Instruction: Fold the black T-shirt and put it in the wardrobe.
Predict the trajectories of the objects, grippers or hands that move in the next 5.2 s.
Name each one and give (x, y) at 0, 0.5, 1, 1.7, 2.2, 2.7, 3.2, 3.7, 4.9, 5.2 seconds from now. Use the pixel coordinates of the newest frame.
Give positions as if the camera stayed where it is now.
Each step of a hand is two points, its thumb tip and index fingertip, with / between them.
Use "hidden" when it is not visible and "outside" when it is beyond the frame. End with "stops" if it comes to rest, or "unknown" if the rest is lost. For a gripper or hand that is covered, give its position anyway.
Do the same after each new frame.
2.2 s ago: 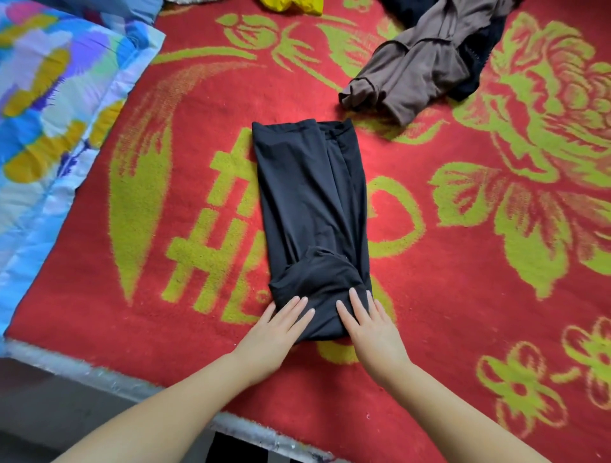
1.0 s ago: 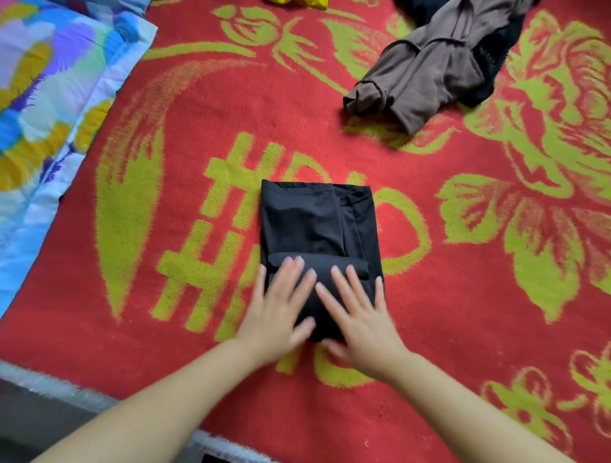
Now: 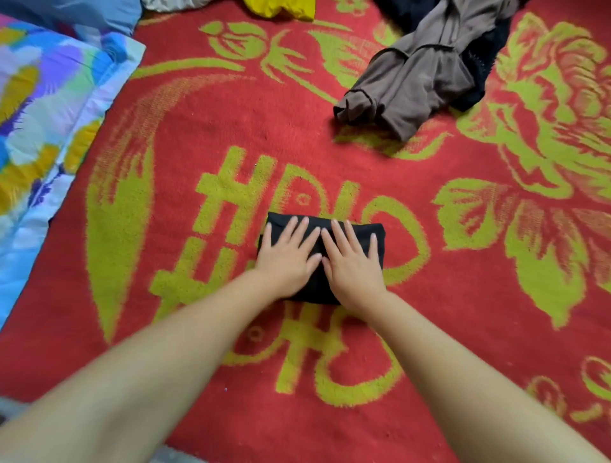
black T-shirt: (321, 258) (326, 253) (321, 256) outside hidden hidden hidden outside outside outside
left hand: (320, 253)/(317, 222) (303, 309)/(307, 257) (282, 287)/(313, 248) (71, 440)/(81, 349) unknown
right hand: (323, 257)/(326, 227) (352, 288)/(347, 243) (347, 285)/(325, 244) (207, 382)/(71, 351) unknown

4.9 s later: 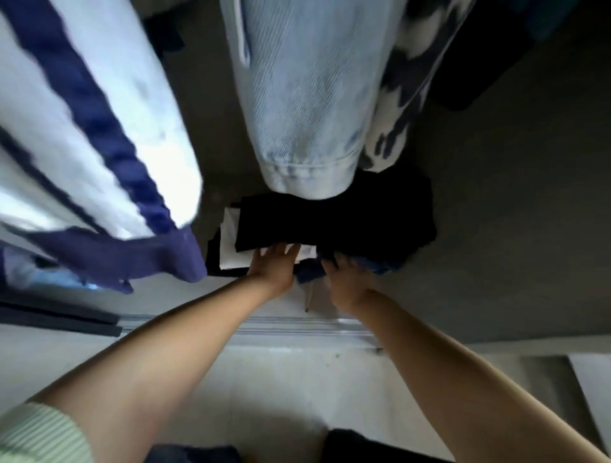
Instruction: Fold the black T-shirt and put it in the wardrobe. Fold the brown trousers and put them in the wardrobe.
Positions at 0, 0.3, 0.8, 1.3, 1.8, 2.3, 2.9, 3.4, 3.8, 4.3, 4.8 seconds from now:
left hand: (288, 268)/(295, 238) (367, 332)/(357, 290) outside unknown
right hand: (333, 281)/(325, 254) (396, 330)/(388, 314) outside unknown

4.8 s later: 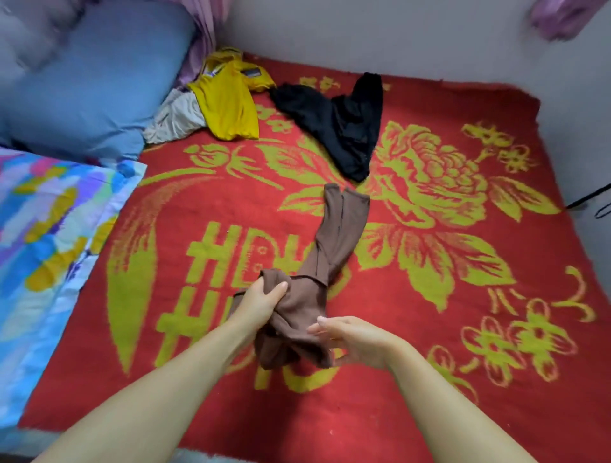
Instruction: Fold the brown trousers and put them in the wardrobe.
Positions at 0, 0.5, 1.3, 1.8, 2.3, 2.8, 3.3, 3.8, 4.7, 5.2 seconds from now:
brown garment (trousers): (301, 296) (313, 264) (308, 284) (351, 256) (372, 179) (340, 178) (359, 203) (314, 277) (310, 246) (226, 191)
left hand: (284, 283)/(286, 282) (285, 251)/(304, 270) (317, 107)/(349, 68) (348, 141)/(322, 110) outside outside unknown
right hand: (315, 321)/(308, 335) (330, 255)/(307, 231) (326, 102)/(332, 92) outside outside outside unknown

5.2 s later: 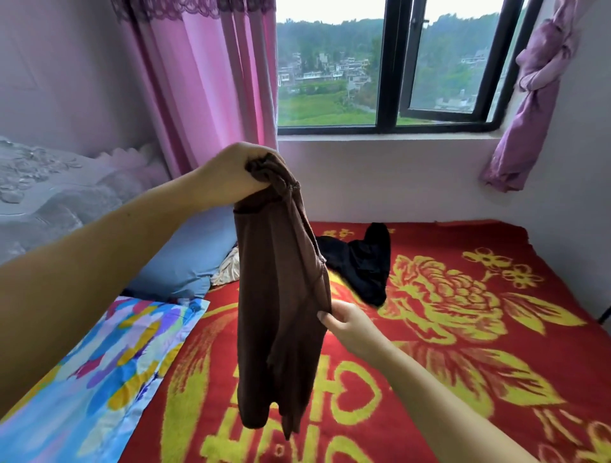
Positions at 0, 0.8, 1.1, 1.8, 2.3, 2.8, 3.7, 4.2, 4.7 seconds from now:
brown garment (trousers): (280, 301) (298, 298) (288, 283) (301, 388) (302, 411) (314, 400) stops
left hand: (266, 178)/(284, 178) (239, 170)/(253, 166) (218, 174)/(234, 168) outside outside (340, 439)/(344, 430) (383, 398)/(382, 382) (370, 383)/(375, 392) (370, 385)/(374, 392)
right hand: (320, 310)/(309, 314) (393, 359)/(379, 363) (408, 312)/(390, 309) (401, 420)/(391, 391) (404, 424)/(413, 423) (430, 376)/(422, 362) (459, 387)/(455, 382) (429, 380)/(429, 369) (416, 379)/(417, 373)

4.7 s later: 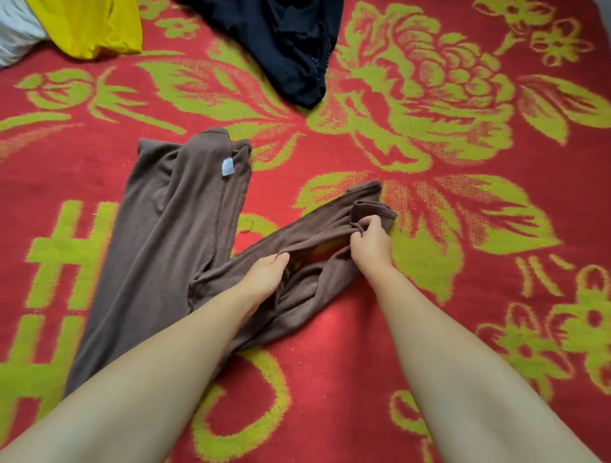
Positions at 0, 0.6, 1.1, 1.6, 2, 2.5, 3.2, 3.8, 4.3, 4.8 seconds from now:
brown garment (trousers): (186, 282) (188, 279) (199, 296) (202, 296) (162, 295) (164, 282) (168, 310) (163, 373) (189, 351) (167, 435)
left hand: (284, 253)/(292, 258) (290, 255)/(297, 265) (354, 317)/(355, 284) (258, 375)/(257, 340) (204, 368)/(210, 360) (95, 391)/(111, 349) outside (115, 414)/(135, 396) outside/(161, 410) outside
right hand: (359, 234)/(362, 223) (371, 217)/(372, 216) (439, 223)/(442, 212) (408, 246)/(426, 242) (291, 134)/(313, 115) (202, 344)/(188, 301) (181, 453)/(171, 437) (228, 417)/(226, 386) (236, 445)/(193, 403) outside

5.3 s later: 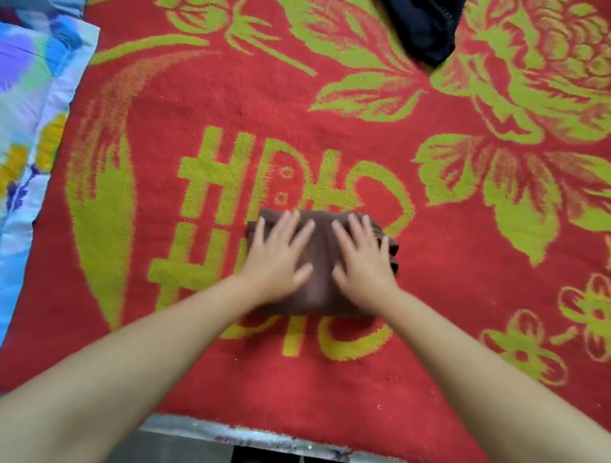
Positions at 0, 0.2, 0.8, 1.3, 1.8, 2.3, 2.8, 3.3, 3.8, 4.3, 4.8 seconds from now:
brown garment (trousers): (322, 263) (318, 265) (310, 259) outside outside outside outside outside outside stops
left hand: (309, 266)/(307, 217) (286, 321)/(300, 265) (261, 283)/(294, 246) outside/(135, 459) outside outside outside outside outside outside outside
right hand: (335, 263)/(338, 220) (331, 326)/(321, 274) (352, 280)/(317, 247) (256, 429)/(171, 444) outside outside outside outside outside outside outside

